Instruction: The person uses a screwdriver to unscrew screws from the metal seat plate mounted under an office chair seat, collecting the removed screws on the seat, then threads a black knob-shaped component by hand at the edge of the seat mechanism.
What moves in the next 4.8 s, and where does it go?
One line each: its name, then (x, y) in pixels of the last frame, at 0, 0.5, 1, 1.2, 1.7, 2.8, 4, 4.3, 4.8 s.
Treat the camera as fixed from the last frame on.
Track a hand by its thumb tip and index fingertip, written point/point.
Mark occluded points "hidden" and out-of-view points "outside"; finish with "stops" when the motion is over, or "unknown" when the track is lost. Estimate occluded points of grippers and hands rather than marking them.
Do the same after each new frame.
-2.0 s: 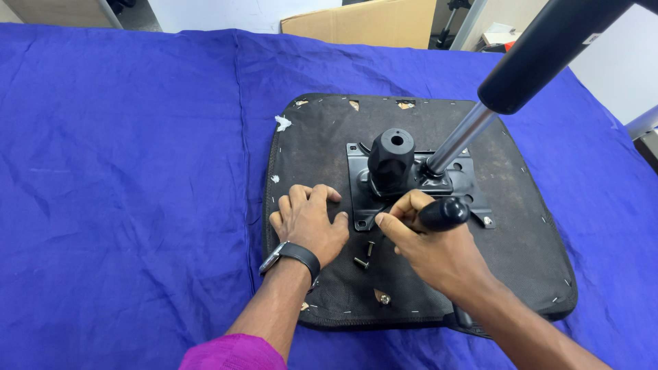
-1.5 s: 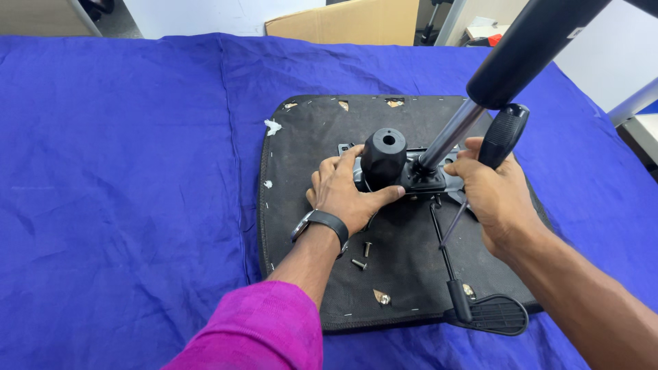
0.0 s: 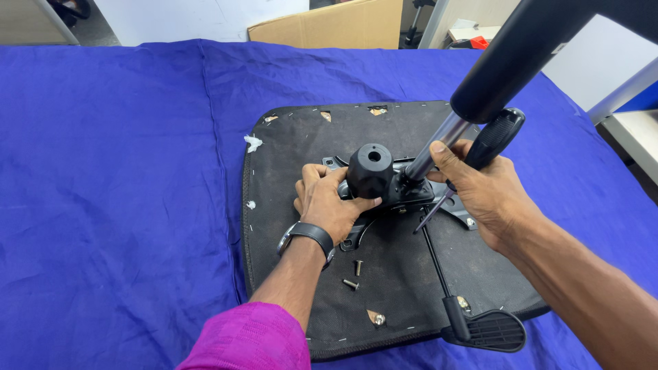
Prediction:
black-handled screwdriver: (476, 160) (476, 165) (469, 173) (465, 169) (465, 166) (454, 180) (396, 262) (394, 265) (388, 253)
black office chair seat with mechanism and column: (389, 221) (389, 222) (391, 221) (388, 221) (386, 223) (391, 229) (400, 240) (400, 240) (395, 235)
left hand: (380, 203)/(355, 177) (377, 207)/(354, 182) (373, 225)/(327, 184) (373, 206)/(328, 173) (370, 204)/(345, 179) (341, 232)/(334, 203) (297, 369)/(292, 311) (293, 359)/(231, 259) (296, 323)/(254, 257)
right hand: (436, 149)/(430, 158) (437, 152)/(429, 160) (428, 160)/(427, 164) (423, 156)/(424, 164) (423, 155)/(424, 163) (419, 167)/(419, 172) (347, 270)/(366, 274) (346, 272)/(365, 278) (341, 260)/(360, 269)

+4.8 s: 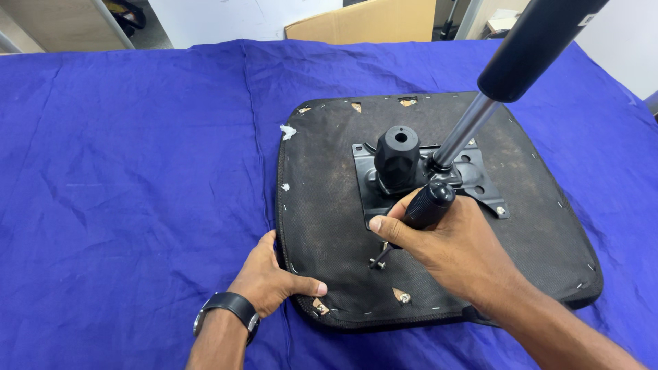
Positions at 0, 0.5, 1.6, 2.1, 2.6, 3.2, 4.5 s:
black-handled screwdriver: (416, 218) (399, 212) (407, 204) (394, 225) (367, 246) (360, 254) (337, 254)
silver screw: (377, 263) (377, 263) (377, 263) (353, 270) hidden hidden (344, 280)
silver screw: (322, 308) (322, 308) (322, 308) (322, 308) (316, 305) (314, 311) (309, 326)
left hand: (326, 285)/(289, 228) (321, 251)/(291, 225) (316, 249)/(273, 215) (318, 293)/(289, 260) (319, 312)/(310, 295) (322, 306)/(315, 300) (321, 317)/(309, 302)
right hand: (371, 221)/(388, 234) (354, 218)/(375, 234) (372, 203)/(380, 221) (375, 241)/(391, 235) (353, 260)/(366, 251) (343, 270)/(359, 252) (321, 262)/(336, 234)

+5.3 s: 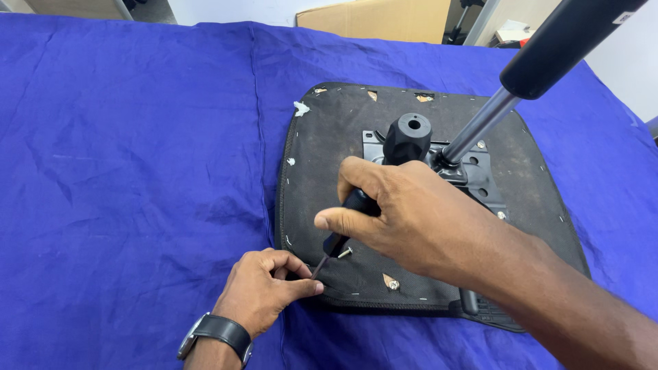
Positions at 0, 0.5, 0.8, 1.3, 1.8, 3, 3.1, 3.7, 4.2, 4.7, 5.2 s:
black-handled screwdriver: (347, 224) (338, 227) (335, 230) (310, 230) (328, 223) (312, 214) (312, 216) (315, 218) (319, 216) (327, 208) (346, 195)
left hand: (320, 288)/(304, 283) (309, 298)/(303, 283) (316, 285)/(309, 275) (314, 284)/(304, 279) (310, 261)/(321, 231) (334, 242)/(299, 233) (333, 250)/(296, 236) (336, 242)/(305, 230) (337, 242)/(320, 223) (332, 242)/(326, 216) (318, 283)/(315, 277)
right hand: (320, 222)/(363, 215) (330, 236)/(325, 214) (329, 252)/(326, 203) (288, 215)/(312, 201) (322, 235)/(320, 221) (304, 205)/(295, 164) (300, 203)/(293, 167) (314, 199)/(300, 163) (322, 195)/(300, 170) (334, 194)/(307, 167) (338, 173)/(336, 154)

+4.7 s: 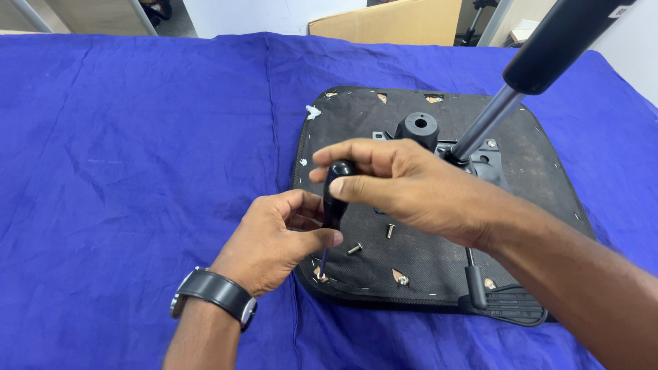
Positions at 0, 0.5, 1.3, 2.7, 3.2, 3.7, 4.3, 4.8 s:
black-handled screwdriver: (334, 206) (352, 192) (405, 176) (373, 180) (347, 204) (334, 218) (329, 227) (334, 218)
silver screw: (355, 249) (355, 249) (395, 246) (388, 222) (388, 222) hidden hidden hidden
left hand: (339, 238)/(334, 214) (328, 280)/(325, 275) (341, 264)/(332, 252) (320, 290)/(315, 264) (315, 290)/(312, 279) (321, 283)/(313, 277) (320, 289)/(314, 275) (321, 280)/(319, 272)
right hand: (339, 190)/(315, 167) (343, 171)/(343, 154) (384, 156)/(386, 137) (372, 144)/(368, 141) (336, 178)/(349, 174) (321, 207)/(350, 187) (324, 217)/(376, 205) (329, 219)/(308, 201)

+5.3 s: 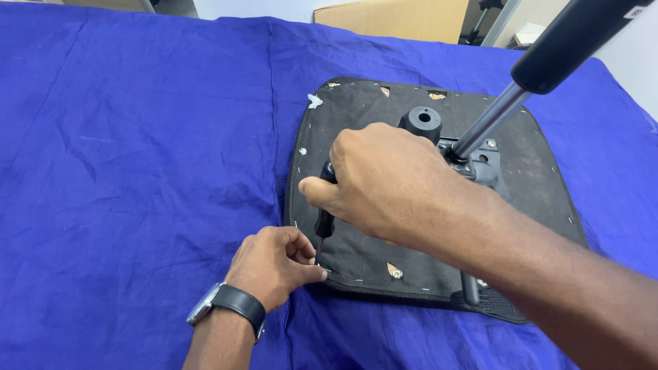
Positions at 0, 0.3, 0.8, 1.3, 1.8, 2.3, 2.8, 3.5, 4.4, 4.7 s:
black-handled screwdriver: (326, 216) (341, 219) (331, 221) (330, 213) (338, 224) (333, 227) (340, 218) (331, 224) (325, 212) (327, 201)
left hand: (320, 276)/(306, 264) (317, 268)/(316, 257) (335, 270)/(313, 254) (318, 263)/(321, 250) (333, 254)/(322, 247) (333, 259)/(320, 240) (323, 260)/(318, 258) (340, 248)/(333, 230) (336, 243)/(343, 234) (348, 231)/(314, 208)
right hand: (311, 184)/(374, 207) (323, 199)/(328, 176) (318, 197)/(377, 216) (346, 217)/(353, 184) (338, 206)/(351, 173) (328, 207)/(384, 229) (371, 240)/(353, 201) (324, 203)/(356, 194) (347, 221)/(320, 196) (310, 197)/(361, 187)

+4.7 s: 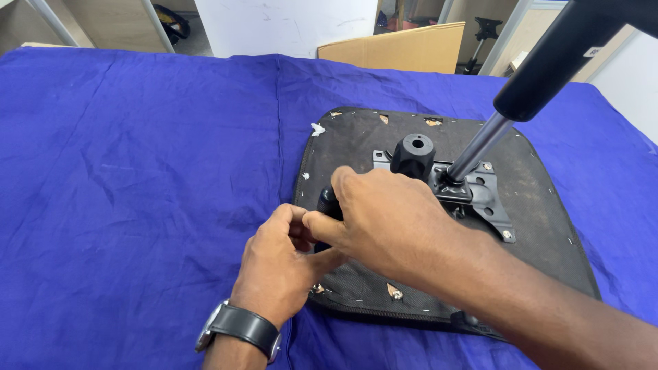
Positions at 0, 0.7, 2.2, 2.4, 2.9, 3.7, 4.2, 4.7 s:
black-handled screwdriver: (326, 221) (323, 229) (330, 227) (333, 218) (322, 225) (322, 228) (329, 227) (333, 238)
left hand: (347, 250)/(314, 228) (352, 257)/(311, 244) (351, 249)/(322, 235) (340, 253)/(319, 241) (350, 246)/(312, 235) (355, 256)/(317, 234) (342, 261)/(337, 233) (358, 262)/(327, 238)
right hand: (308, 217)/(357, 207) (311, 213)/(362, 230) (316, 209)/(366, 222) (338, 229)/(368, 210) (314, 215)/(353, 207) (312, 220)/(360, 225) (348, 234)/(332, 213) (327, 228)/(383, 235)

